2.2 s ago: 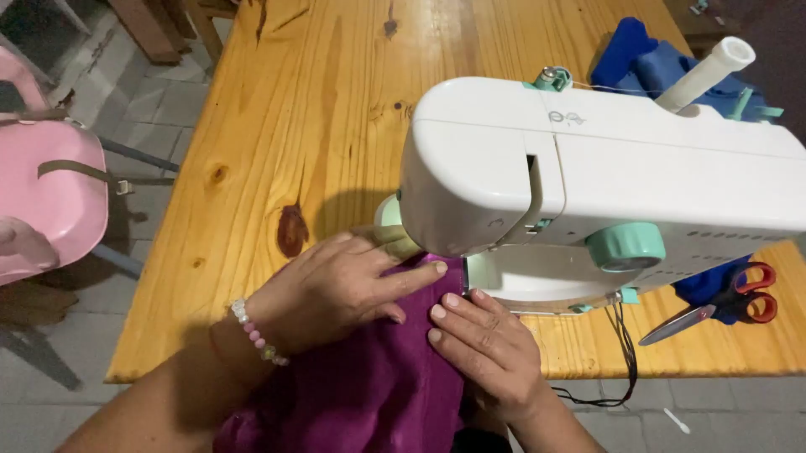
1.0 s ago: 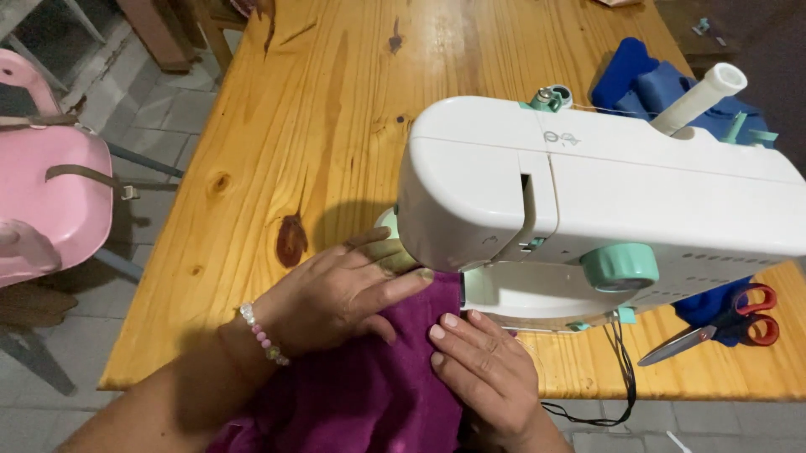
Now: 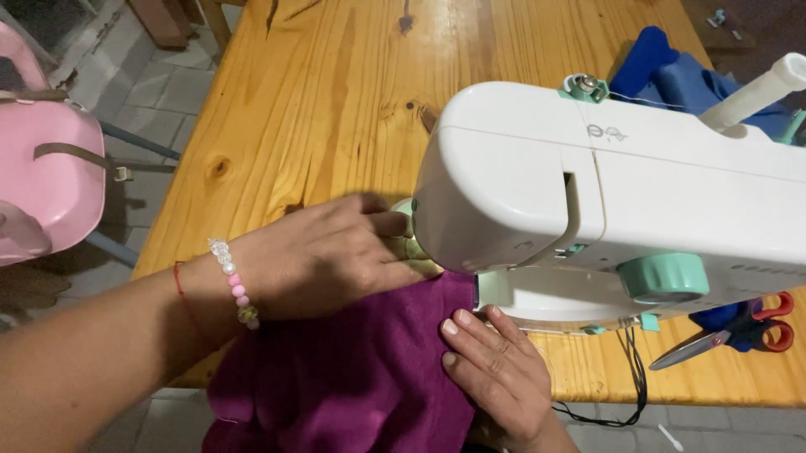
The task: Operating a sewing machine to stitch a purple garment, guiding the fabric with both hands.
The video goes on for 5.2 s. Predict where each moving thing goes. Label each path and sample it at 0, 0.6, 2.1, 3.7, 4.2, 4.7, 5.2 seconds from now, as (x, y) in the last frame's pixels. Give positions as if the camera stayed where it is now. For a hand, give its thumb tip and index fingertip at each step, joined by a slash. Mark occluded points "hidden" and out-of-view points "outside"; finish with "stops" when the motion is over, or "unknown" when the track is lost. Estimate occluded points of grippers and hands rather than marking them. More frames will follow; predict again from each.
purple garment: (359, 367) (356, 371) (367, 389) (372, 344) (434, 338) (460, 339) (392, 328)
left hand: (395, 273)/(437, 269) (392, 250)/(464, 279) (401, 284)/(452, 276) unknown
right hand: (469, 389)/(443, 362) (469, 390)/(444, 359) (468, 387)/(443, 360) (400, 348)/(378, 351) (460, 349)/(431, 347) (485, 347)/(456, 349) (487, 352)/(455, 351)

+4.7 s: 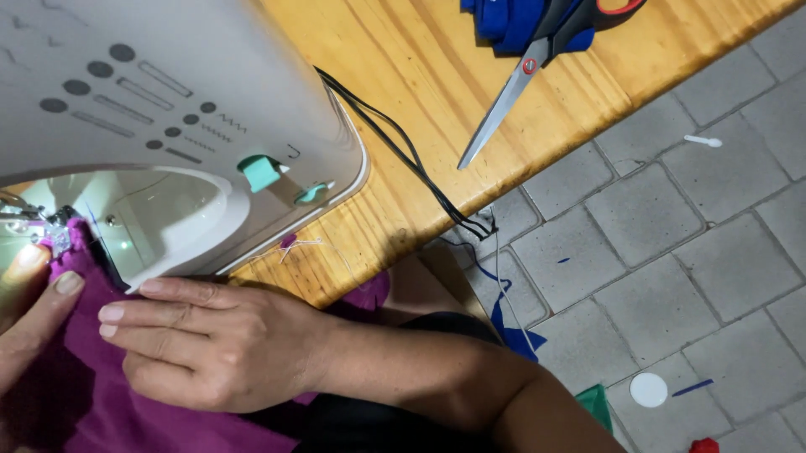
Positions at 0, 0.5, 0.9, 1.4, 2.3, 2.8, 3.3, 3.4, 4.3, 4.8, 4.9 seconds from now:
purple garment: (86, 377) (87, 377) (85, 376) (86, 380) (84, 377) (84, 380) (83, 383) (88, 386) outside outside outside
right hand: (133, 362)/(136, 369) (145, 363)/(144, 368) (139, 364)/(138, 370) (142, 366)/(134, 365) (142, 365)/(139, 371) (142, 364)/(137, 370) (139, 371)/(140, 378) (138, 374)/(141, 381) (208, 452)/(211, 405) (173, 450)/(176, 409) (166, 444)/(161, 411)

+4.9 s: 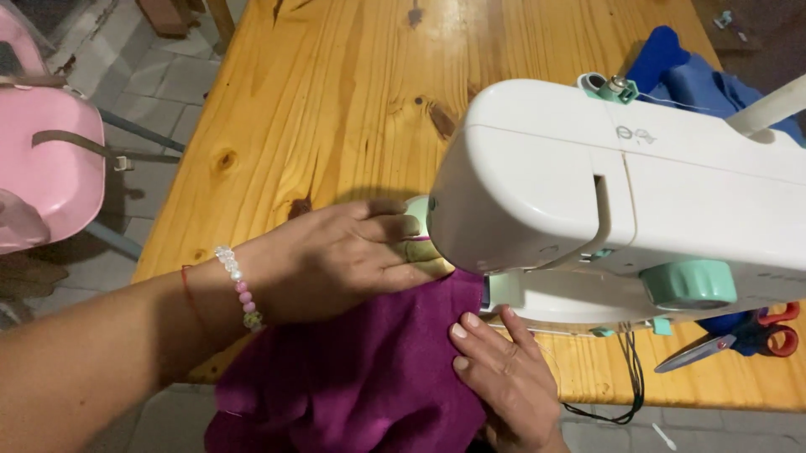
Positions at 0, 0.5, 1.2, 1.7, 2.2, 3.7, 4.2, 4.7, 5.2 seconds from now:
purple garment: (359, 367) (360, 355) (382, 349) (401, 355) (404, 354) (390, 338) (380, 327) (382, 310) (388, 306)
left hand: (402, 253)/(451, 264) (398, 240)/(435, 248) (417, 237)/(450, 228) (438, 241)/(457, 228) (460, 234)/(480, 214) (406, 249)/(452, 222) (422, 232)/(441, 230) (409, 213)/(427, 220) (409, 217)/(429, 219)
right hand: (480, 394)/(456, 367) (483, 368)/(460, 342) (478, 339)/(459, 315) (478, 332)/(459, 309) (482, 325)/(463, 302) (508, 178)/(527, 130) (480, 263)/(466, 241) (494, 263)/(472, 244) (491, 264)/(474, 240)

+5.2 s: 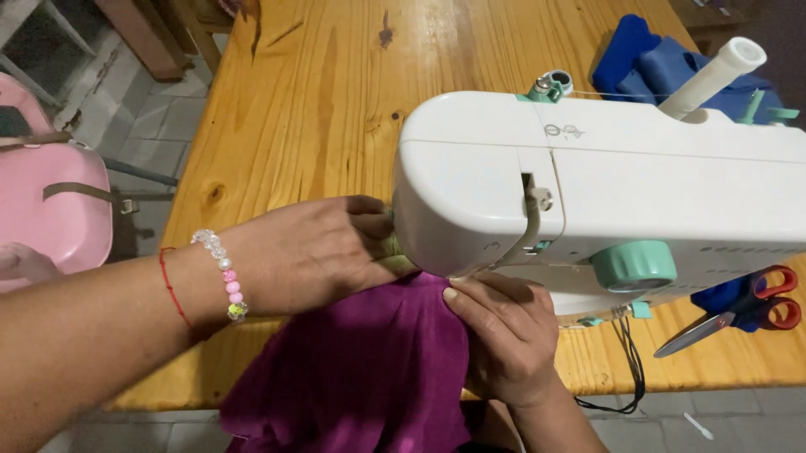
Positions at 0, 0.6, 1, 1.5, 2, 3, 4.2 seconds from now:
purple garment: (359, 365) (355, 373) (348, 398) (344, 384) stops
left hand: (384, 272)/(403, 275) (376, 274)/(393, 276) (350, 300)/(417, 282) (369, 284)/(414, 281) (372, 283)/(406, 277) (365, 306)/(410, 287) (402, 215)/(401, 227)
right hand: (463, 324)/(448, 297) (453, 326)/(442, 301) (458, 407)/(431, 363) (452, 388)/(425, 363) (455, 384)/(422, 355) (455, 381)/(422, 349) (453, 378)/(422, 354)

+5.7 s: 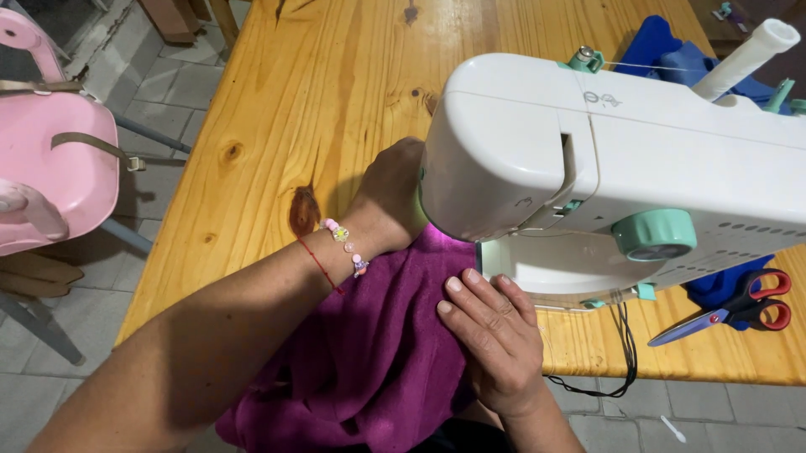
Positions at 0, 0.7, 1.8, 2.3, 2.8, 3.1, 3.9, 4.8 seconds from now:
left hand: (434, 187)/(424, 198) (431, 182)/(423, 189) (425, 184)/(419, 192) (431, 176)/(420, 183) (443, 174)/(428, 176) (446, 171)/(436, 172) (443, 144)/(430, 152) (445, 138)/(438, 148)
right hand: (472, 330)/(440, 309) (472, 322)/(441, 302) (462, 341)/(431, 317) (466, 342)/(431, 311) (468, 335)/(432, 305) (468, 329)/(432, 300) (470, 316)/(436, 290) (468, 303)/(440, 278)

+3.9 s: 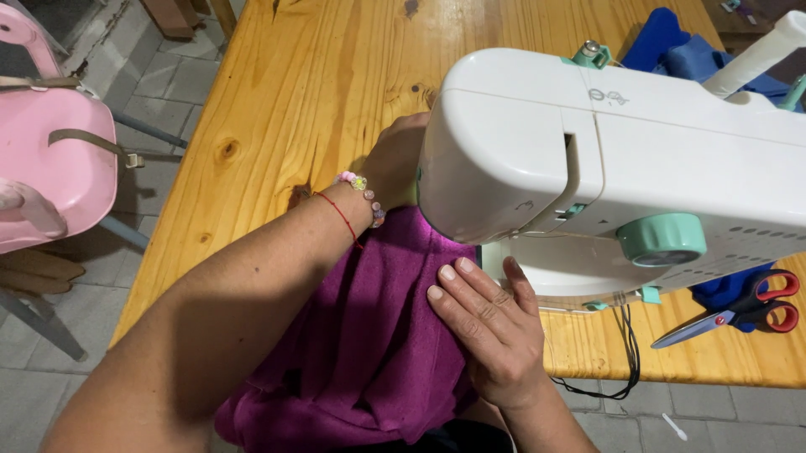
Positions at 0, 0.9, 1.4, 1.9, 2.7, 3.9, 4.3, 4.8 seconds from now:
purple garment: (363, 332) (367, 328) (369, 325) (370, 326) (374, 325) (367, 332) (300, 307) (342, 327)
left hand: (441, 141)/(427, 149) (442, 135)/(435, 146) (450, 134)/(444, 145) (450, 137)/(442, 146) (458, 134)/(447, 145) (308, 356)/(261, 336) (90, 197)/(108, 204) (444, 178)/(438, 191)
right hand: (466, 320)/(432, 292) (465, 306)/(436, 281) (456, 316)/(432, 304) (466, 318)/(433, 300) (464, 310)/(434, 291) (437, 417)/(413, 395) (458, 423)/(439, 407) (438, 375)/(408, 353)

